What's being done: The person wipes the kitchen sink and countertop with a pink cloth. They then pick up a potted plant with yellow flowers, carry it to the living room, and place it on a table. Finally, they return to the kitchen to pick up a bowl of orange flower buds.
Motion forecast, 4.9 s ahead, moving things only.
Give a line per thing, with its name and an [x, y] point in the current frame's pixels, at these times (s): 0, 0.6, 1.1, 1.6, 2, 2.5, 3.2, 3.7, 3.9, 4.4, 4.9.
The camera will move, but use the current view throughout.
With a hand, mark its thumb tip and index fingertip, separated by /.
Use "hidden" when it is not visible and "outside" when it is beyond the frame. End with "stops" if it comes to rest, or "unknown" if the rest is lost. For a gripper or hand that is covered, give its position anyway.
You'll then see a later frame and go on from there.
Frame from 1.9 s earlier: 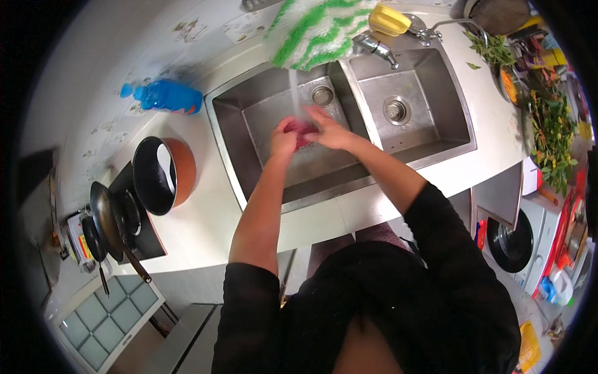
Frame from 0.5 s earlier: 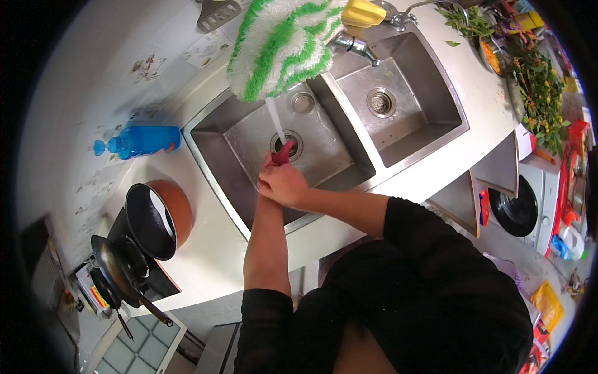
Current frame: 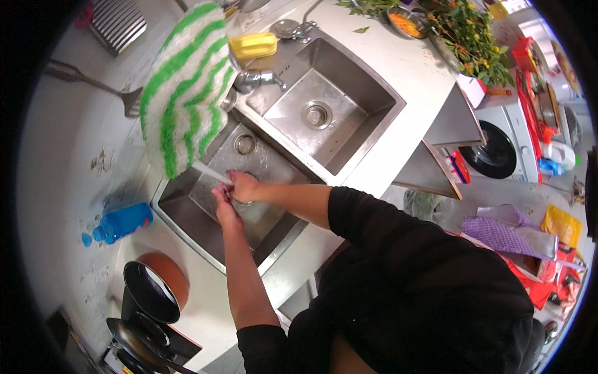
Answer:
pink cloth: [229, 191] [241, 185] [233, 193] [246, 179] [242, 188] [249, 184] [246, 207] [252, 202] [243, 198] [259, 205] [245, 202]
left hand: [213, 189]/[223, 181] [225, 178]/[232, 175] [227, 181]/[226, 177] [232, 170]/[240, 164] [230, 183]/[233, 178] [253, 185]/[251, 175] [259, 205]/[260, 207] [250, 209]/[247, 205] [247, 203]/[241, 200] [274, 206]/[271, 208] [255, 205]/[247, 204]
right hand: [227, 194]/[229, 185] [232, 163]/[237, 157] [233, 191]/[229, 177] [239, 165]/[243, 146] [246, 115]/[270, 81] [260, 171]/[258, 172] [254, 196]/[223, 196] [259, 201]/[253, 194] [254, 200]/[238, 183] [267, 199]/[259, 196] [260, 206]/[243, 191]

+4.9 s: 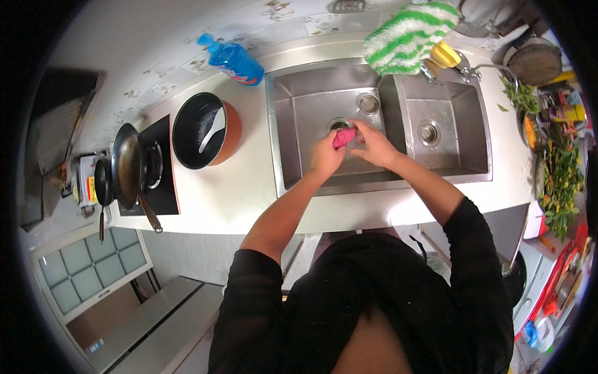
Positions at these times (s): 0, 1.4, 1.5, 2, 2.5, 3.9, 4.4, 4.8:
pink cloth: [344, 137] [357, 145] [358, 140] [363, 146] [366, 139] [326, 156] [309, 203] [309, 239]
left hand: [347, 146]/[342, 141] [355, 137]/[354, 133] [358, 132]/[356, 128] [366, 160]/[362, 158] [360, 139]/[355, 132] [327, 168]/[325, 161] [269, 192]/[268, 176] [304, 243]/[307, 233]
right hand: [353, 149]/[351, 129] [350, 153]/[361, 152] [351, 145]/[359, 147] [369, 144]/[355, 135] [361, 154]/[360, 149] [340, 134]/[334, 134] [316, 179]/[311, 173] [293, 221]/[287, 208]

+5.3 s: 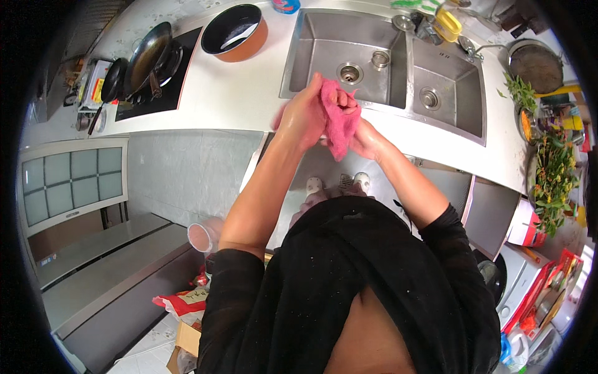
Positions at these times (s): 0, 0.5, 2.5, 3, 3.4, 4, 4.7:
pink cloth: [338, 116] [356, 110] [293, 160] [261, 148] [245, 197] [244, 198] [260, 147]
grey cabinet door: [257, 159] [257, 159] [257, 159] [271, 182] [279, 167] [279, 167] [274, 181]
left hand: [316, 72]/[331, 97] [320, 110]/[325, 108] [235, 191]/[233, 187] [250, 218]/[246, 214] stops
right hand: [350, 96]/[321, 105] [374, 109]/[379, 105] [296, 142]/[294, 145] [259, 166]/[254, 153] [248, 204]/[241, 201] [246, 211]/[239, 207] [267, 165]/[255, 154]

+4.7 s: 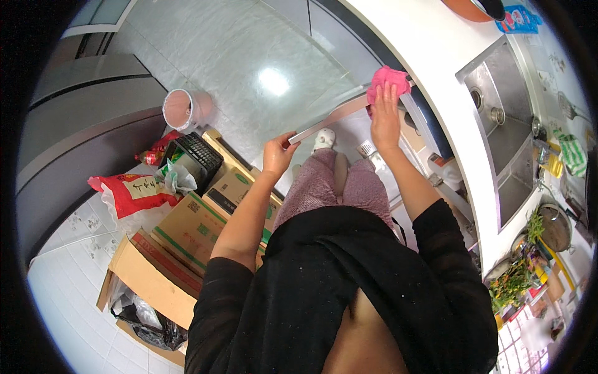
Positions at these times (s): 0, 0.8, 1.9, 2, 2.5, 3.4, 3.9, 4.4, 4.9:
pink cloth: [388, 85] [397, 98] [432, 208] [433, 211] [445, 233] [479, 261] [451, 263] [403, 288] [428, 262]
grey cabinet door: [336, 112] [340, 109] [380, 139] [389, 142] [427, 152] [449, 175] stops
left hand: [297, 144]/[293, 134] [312, 136]/[299, 127] [356, 144]/[351, 145] [371, 151]/[365, 152] [420, 152]/[421, 149] [442, 158]/[439, 151] [450, 203]/[445, 200] [449, 215]/[444, 211] [450, 212]/[444, 208]
right hand: [375, 107]/[376, 86] [405, 106]/[402, 100] [443, 204]/[436, 200] [446, 208]/[439, 204] [456, 237]/[451, 230] [474, 264]/[478, 261] [438, 268]/[449, 262] [406, 290]/[412, 290] [424, 264]/[426, 260]

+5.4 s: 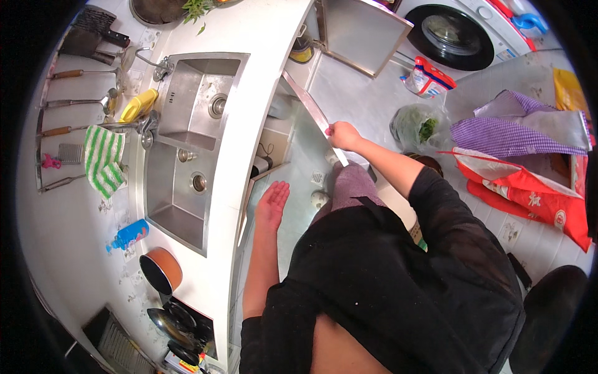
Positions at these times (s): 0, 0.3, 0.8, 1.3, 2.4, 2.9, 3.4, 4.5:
pink cloth: [329, 132] [332, 127] [302, 158] [275, 156] [317, 147] [354, 25] [356, 2] [382, 11]
grey cabinet door: [311, 114] [314, 109] [294, 120] [284, 117] stops
left hand: [271, 188]/[277, 183] [265, 202]/[271, 195] [255, 223]/[261, 216] [258, 217]/[264, 210] [261, 212]/[267, 204] [267, 147]/[274, 144] [303, 73]/[307, 75] [317, 57]/[324, 62]
right hand: [331, 137]/[329, 135] [331, 130]/[331, 131] [296, 151]/[291, 148] [269, 151]/[266, 153] [321, 131]/[314, 135] [354, 28]/[353, 21] [371, 12]/[365, 2] [384, 13]/[381, 7]

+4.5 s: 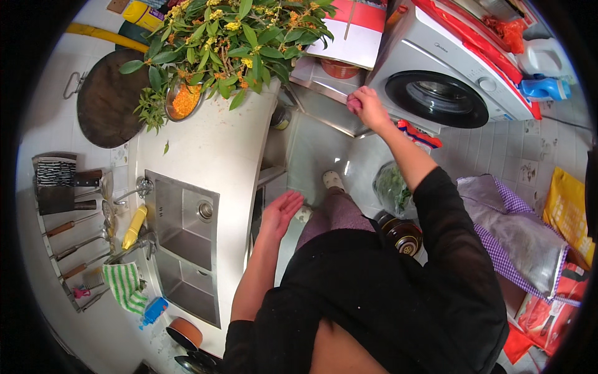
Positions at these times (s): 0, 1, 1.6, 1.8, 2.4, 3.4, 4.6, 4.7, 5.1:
pink cloth: [355, 104] [366, 118] [384, 126] [410, 139] [272, 201] [212, 279] [207, 275] stops
left hand: [283, 195]/[292, 191] [300, 178]/[308, 173] [291, 178]/[299, 174] [284, 182]/[293, 177] [273, 208]/[268, 187] [201, 279]/[196, 273] [210, 144]/[218, 140] [200, 119]/[210, 116] [187, 94]/[202, 89]
right hand: [358, 105]/[354, 98] [361, 115]/[364, 113] [379, 119]/[381, 116] [405, 130]/[409, 129] [279, 183]/[268, 184] [219, 275]/[211, 270] [349, 14]/[340, 19] [342, 2]/[333, 9] outside/[305, 4]

